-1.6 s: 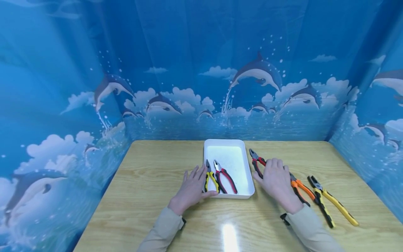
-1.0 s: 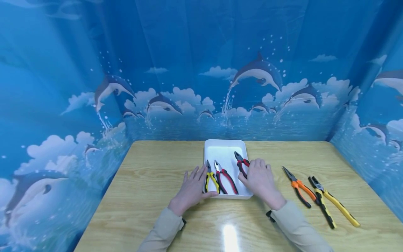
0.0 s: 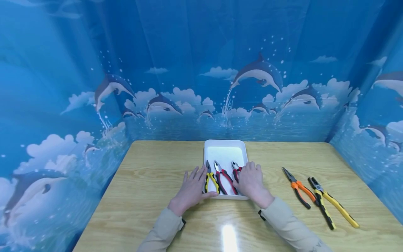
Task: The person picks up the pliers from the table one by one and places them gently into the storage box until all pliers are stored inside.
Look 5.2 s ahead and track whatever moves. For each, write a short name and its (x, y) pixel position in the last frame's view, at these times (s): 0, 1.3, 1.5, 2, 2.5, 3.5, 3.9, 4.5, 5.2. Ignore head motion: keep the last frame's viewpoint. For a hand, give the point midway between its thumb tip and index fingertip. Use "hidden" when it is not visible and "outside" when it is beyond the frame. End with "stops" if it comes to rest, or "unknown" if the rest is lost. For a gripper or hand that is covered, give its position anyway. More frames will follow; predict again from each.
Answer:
orange and black long-nose pliers: (297, 185) (297, 185) (297, 185) (297, 185) (296, 185) (292, 184) (288, 184) (282, 180) (271, 177)
right hand: (240, 179) (239, 172) (242, 173) (268, 174) (298, 189) (294, 193) (290, 194) (283, 191) (273, 186)

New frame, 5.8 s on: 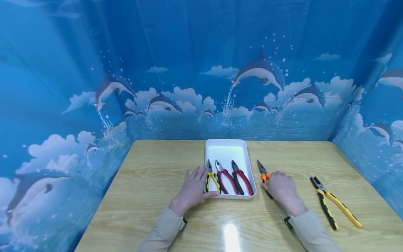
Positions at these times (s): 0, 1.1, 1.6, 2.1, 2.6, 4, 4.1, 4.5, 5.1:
orange and black long-nose pliers: (266, 177) (268, 175) (265, 167) (254, 160) (234, 153) (216, 156) (215, 156) (215, 158) (217, 160)
right hand: (269, 185) (269, 180) (266, 174) (256, 167) (235, 158) (217, 158) (216, 158) (215, 162) (217, 151)

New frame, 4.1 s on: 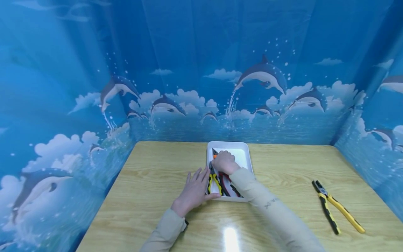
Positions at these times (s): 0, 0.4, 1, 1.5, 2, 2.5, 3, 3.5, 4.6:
right hand: (218, 160) (216, 164) (220, 153) (231, 150) (250, 156) (273, 165) (302, 179) (324, 196) (326, 208)

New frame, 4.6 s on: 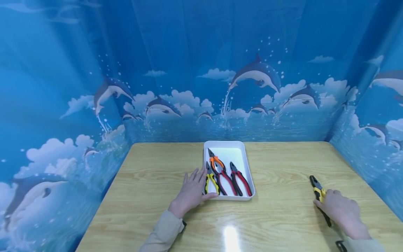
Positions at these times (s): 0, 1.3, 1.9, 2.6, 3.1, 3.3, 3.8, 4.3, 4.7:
large yellow and black pliers: (322, 196) (307, 188) (295, 184) (286, 181) (280, 179) (278, 178) (272, 177) stops
right hand: (322, 204) (307, 194) (296, 188) (287, 181) (281, 181) (278, 181) (272, 180) stops

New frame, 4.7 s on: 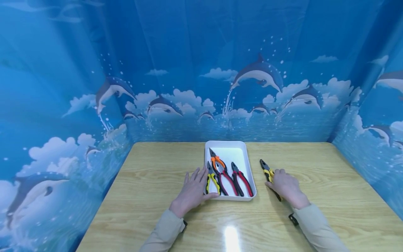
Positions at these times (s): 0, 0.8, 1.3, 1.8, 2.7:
large yellow and black pliers: (272, 177) (271, 174) (265, 166) (255, 161) (233, 158)
right hand: (272, 181) (270, 176) (264, 170) (255, 164) (232, 159)

